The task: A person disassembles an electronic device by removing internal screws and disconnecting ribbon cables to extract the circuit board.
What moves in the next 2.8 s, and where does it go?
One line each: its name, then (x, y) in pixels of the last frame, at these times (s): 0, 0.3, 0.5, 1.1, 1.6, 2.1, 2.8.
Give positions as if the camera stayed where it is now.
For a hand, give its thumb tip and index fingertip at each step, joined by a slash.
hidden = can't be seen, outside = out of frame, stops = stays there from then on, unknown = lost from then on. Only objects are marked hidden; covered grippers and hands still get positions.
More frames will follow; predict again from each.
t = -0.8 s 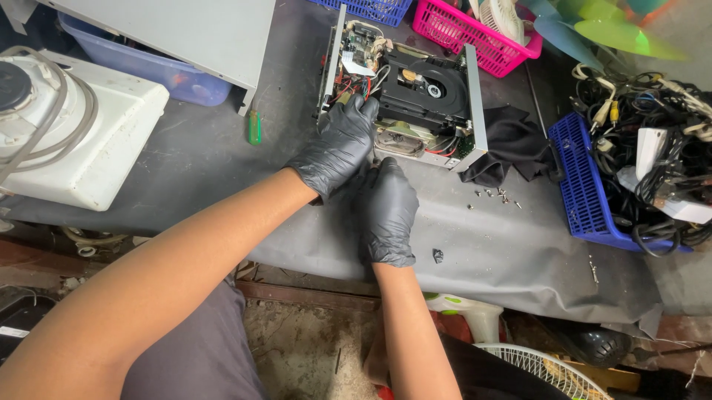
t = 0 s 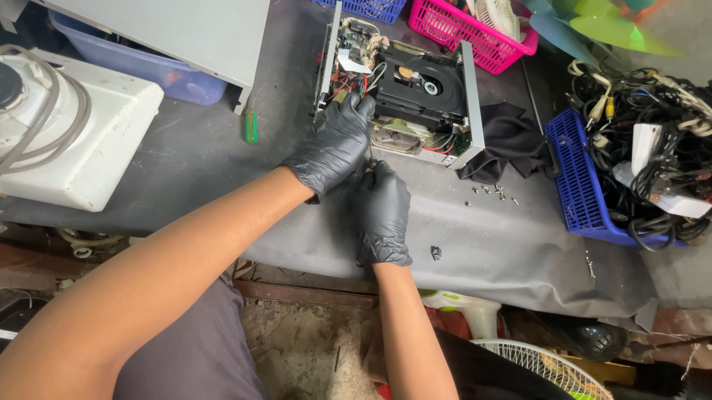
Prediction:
left hand: (373, 110)/(367, 106) (371, 114)/(369, 108) (370, 113)/(368, 106) (370, 114)/(372, 110) (370, 118)/(370, 106) (375, 112)/(366, 100) (361, 128)/(368, 117)

